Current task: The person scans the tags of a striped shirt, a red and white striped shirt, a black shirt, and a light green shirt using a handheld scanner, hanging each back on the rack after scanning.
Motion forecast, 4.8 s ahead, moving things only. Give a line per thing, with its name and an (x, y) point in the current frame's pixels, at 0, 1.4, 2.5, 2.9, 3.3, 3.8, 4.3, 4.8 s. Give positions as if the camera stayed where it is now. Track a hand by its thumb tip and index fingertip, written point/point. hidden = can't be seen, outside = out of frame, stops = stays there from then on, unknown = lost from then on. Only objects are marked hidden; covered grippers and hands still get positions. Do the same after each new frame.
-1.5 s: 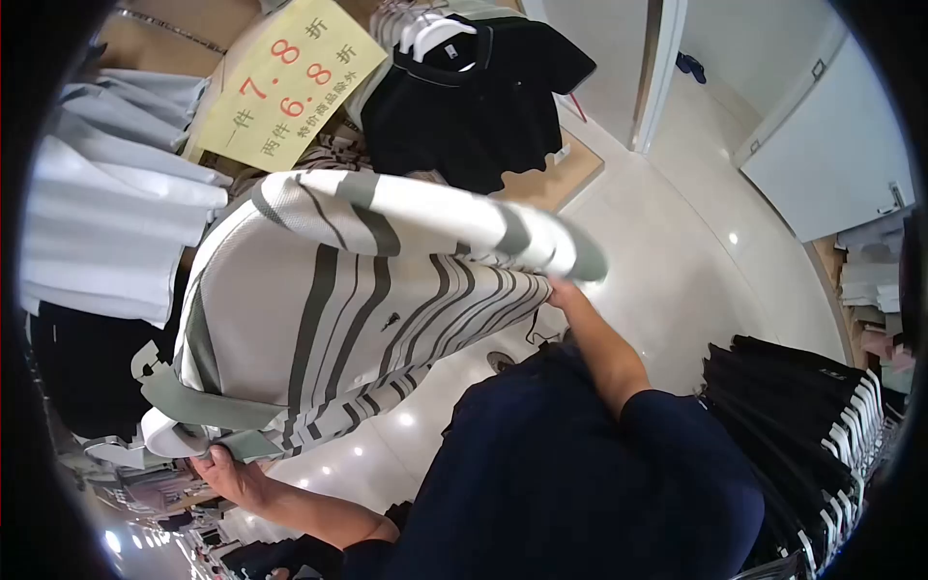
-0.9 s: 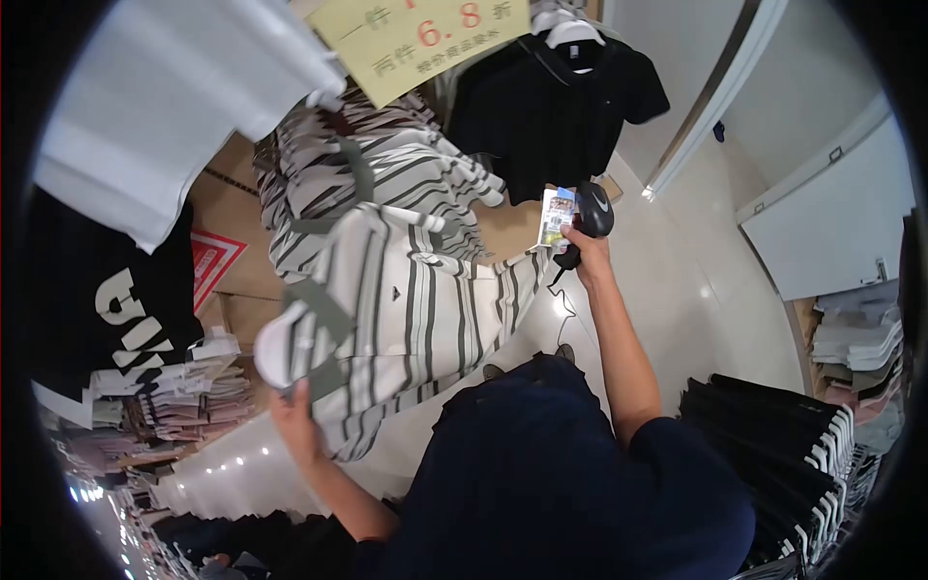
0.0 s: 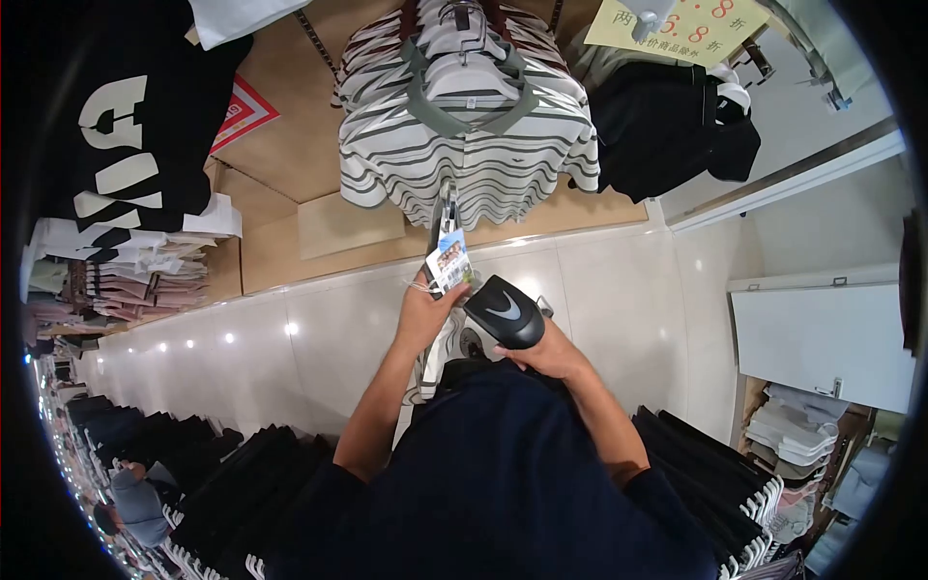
black handheld barcode scanner: (503, 312) (685, 189) (564, 68) (519, 51) (548, 64) (518, 47) (516, 14) (521, 2)
green and white striped polo shirt on hanger: (438, 326) (660, 204) (518, 69) (457, 47) (450, 52) hidden hidden hidden
left hand: (467, 284)/(456, 263) (655, 217)/(642, 195) (559, 185)/(553, 164) (547, 175)/(547, 167) stops
right hand: (496, 351)/(503, 337) (667, 213)/(672, 201) (533, 66)/(546, 54) (501, 78)/(513, 70) (534, 89)/(550, 77) (488, 75)/(508, 60) (484, 35)/(488, 26) (487, 13)/(487, 7)

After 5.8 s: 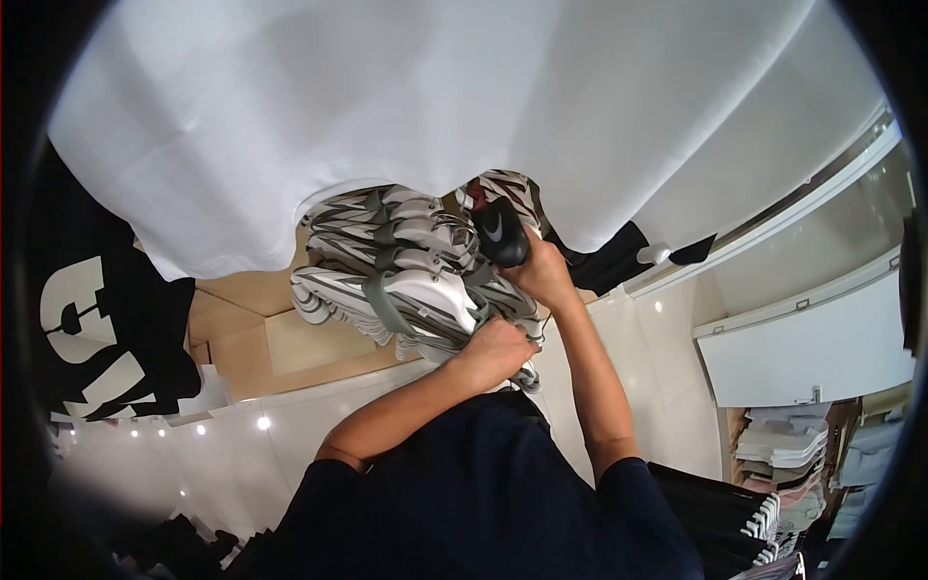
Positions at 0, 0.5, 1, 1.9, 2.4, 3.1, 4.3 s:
black handheld barcode scanner: (502, 233) (522, 238) (672, 346) (725, 416) (641, 395) (690, 384) (669, 417)
green and white striped polo shirt on hanger: (500, 196) (502, 213) (602, 335) (681, 423) (599, 396) (616, 407) (606, 434)
left hand: (519, 357)/(522, 348) (518, 357)/(524, 348) (525, 362)/(540, 339) (663, 444)/(657, 427) (613, 547)/(580, 526) (567, 446)/(548, 433) (604, 452)/(585, 443)
right hand: (500, 267)/(515, 227) (529, 270)/(540, 237) (657, 364)/(672, 344) (716, 415)/(714, 416) (638, 395)/(626, 396) (676, 399)/(676, 385) (657, 436)/(655, 436)

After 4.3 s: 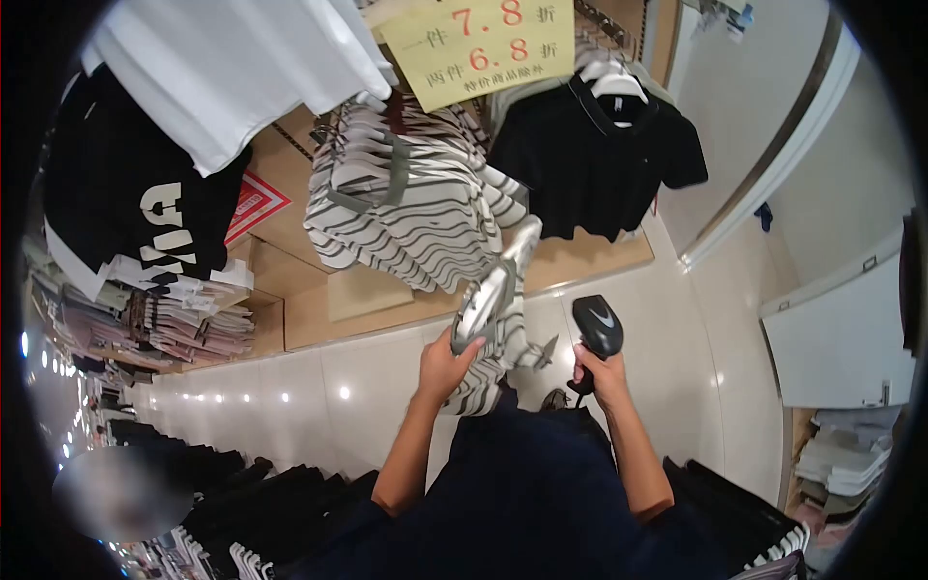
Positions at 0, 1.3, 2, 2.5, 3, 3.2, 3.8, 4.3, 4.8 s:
black handheld barcode scanner: (597, 326) (594, 258) (481, 180) (409, 139) (417, 151) (406, 145) (546, 206) (724, 301) (714, 378)
green and white striped polo shirt on hanger: (490, 319) (542, 254) (375, 134) (344, 137) hidden hidden hidden hidden hidden
green and white striped polo shirt on hanger: hidden hidden hidden hidden hidden (370, 132) (483, 195) (621, 280) (664, 285)
left hand: (484, 338)/(470, 326) (426, 192)/(423, 184) (413, 198)/(422, 192) (410, 206)/(416, 194) (411, 206)/(412, 188) (408, 207)/(407, 189) (414, 191)/(406, 181) (583, 237)/(588, 224) (607, 253)/(580, 209)
right hand: (576, 348)/(578, 350) (568, 276)/(592, 270) (386, 129)/(398, 118) (401, 144)/(406, 141) (422, 162)/(425, 144) (415, 153)/(417, 137) (544, 219)/(547, 203) (714, 316)/(720, 310) (699, 374)/(698, 374)

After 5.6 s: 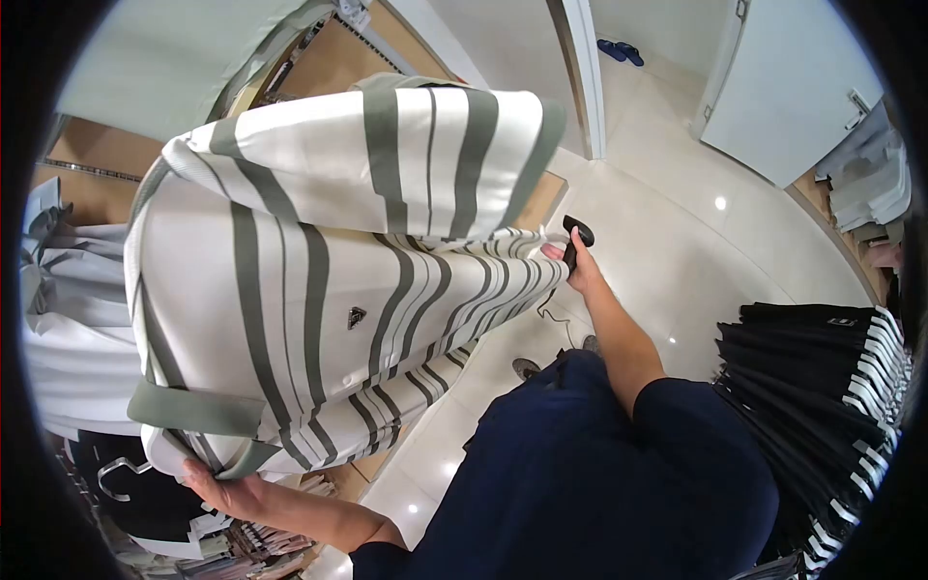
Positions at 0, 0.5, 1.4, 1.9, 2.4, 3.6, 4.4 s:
black handheld barcode scanner: (577, 235) (540, 211) (486, 294) (503, 295) (450, 311) (268, 302) hidden
green and white striped polo shirt on hanger: (341, 290) (394, 308) (442, 312) (436, 339) (420, 381) (266, 340) (251, 329)
left hand: (186, 469)/(173, 440) (320, 354)/(310, 350) (431, 343)/(429, 329) (427, 356)/(418, 353) (428, 369)/(417, 358) (308, 355)/(301, 349) (283, 353)/(275, 345)
right hand: (574, 229)/(559, 239) (519, 238)/(524, 228) (484, 328)/(496, 332) (495, 332)/(504, 333) (451, 354)/(453, 336) (271, 324)/(270, 306) (261, 301)/(260, 290)

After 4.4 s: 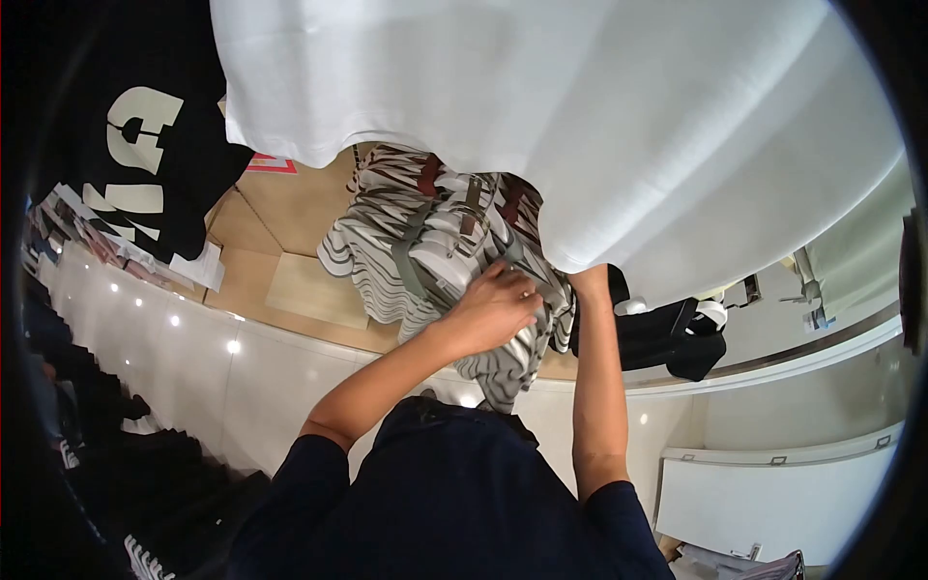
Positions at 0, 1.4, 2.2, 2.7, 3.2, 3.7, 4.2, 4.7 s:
black handheld barcode scanner: hidden (525, 216) (526, 200) (533, 213) (524, 217) (591, 317) (639, 401) (704, 481)
green and white striped polo shirt on hanger: (508, 225) (430, 203) (430, 203) (430, 203) (430, 203) hidden hidden hidden
red and white striped polo shirt on hanger: (442, 180) (442, 180) (442, 180) (442, 180) (502, 188) (531, 223) (611, 384) (696, 483)
left hand: (529, 324)/(532, 305) (521, 313)/(523, 300) (525, 317)/(521, 301) (521, 323)/(518, 310) (526, 325)/(520, 311) (524, 320)/(524, 302) (531, 312)/(530, 297) (641, 458)/(646, 443)
right hand: (552, 237)/(560, 228) (509, 255)/(515, 234) (507, 232)/(516, 228) (519, 242)/(535, 217) (509, 248)/(526, 221) (554, 262)/(558, 250) (621, 418)/(635, 401) (701, 498)/(712, 489)

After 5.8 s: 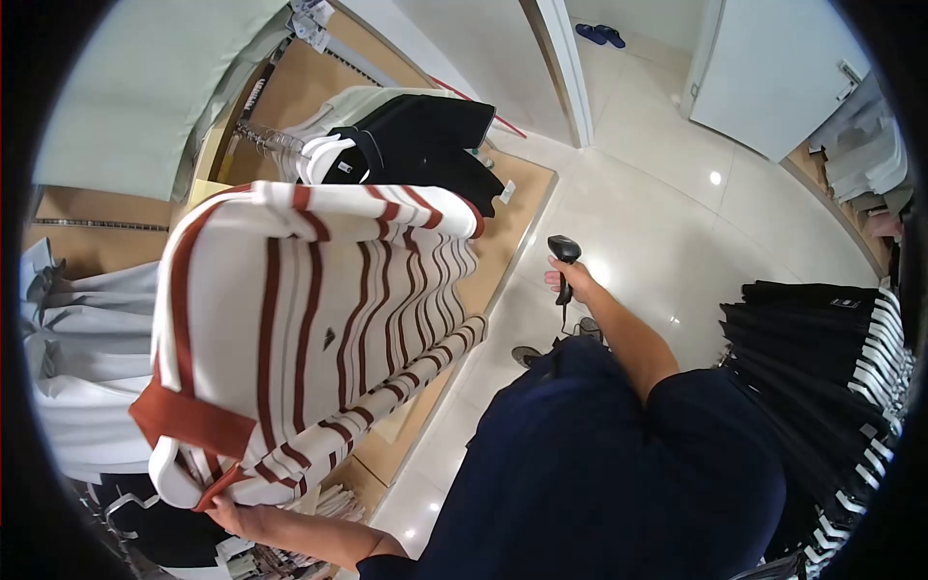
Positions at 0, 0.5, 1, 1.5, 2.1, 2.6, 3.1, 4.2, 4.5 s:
black handheld barcode scanner: (564, 252) (583, 238) (500, 224) (456, 301) (436, 342) (431, 331) (393, 308) (271, 320) (236, 337)
red and white striped polo shirt on hanger: (319, 326) (338, 345) (419, 330) (441, 350) (417, 373) (429, 398) (366, 385) (289, 344) (257, 350)
left hand: (206, 491)/(186, 470) (202, 493)/(193, 472) (378, 379)/(371, 363) (423, 368)/(416, 348) (405, 375)/(394, 363) (434, 405)/(424, 396) (383, 379)/(375, 360) (297, 350)/(300, 350) (295, 352)/(299, 351)
right hand: (549, 258)/(551, 265) (587, 225)/(566, 229) (480, 266)/(484, 250) (452, 339)/(458, 324) (439, 368)/(455, 374) (439, 372)/(424, 341) (404, 349)/(401, 328) (269, 331)/(268, 318) (244, 348)/(243, 338)

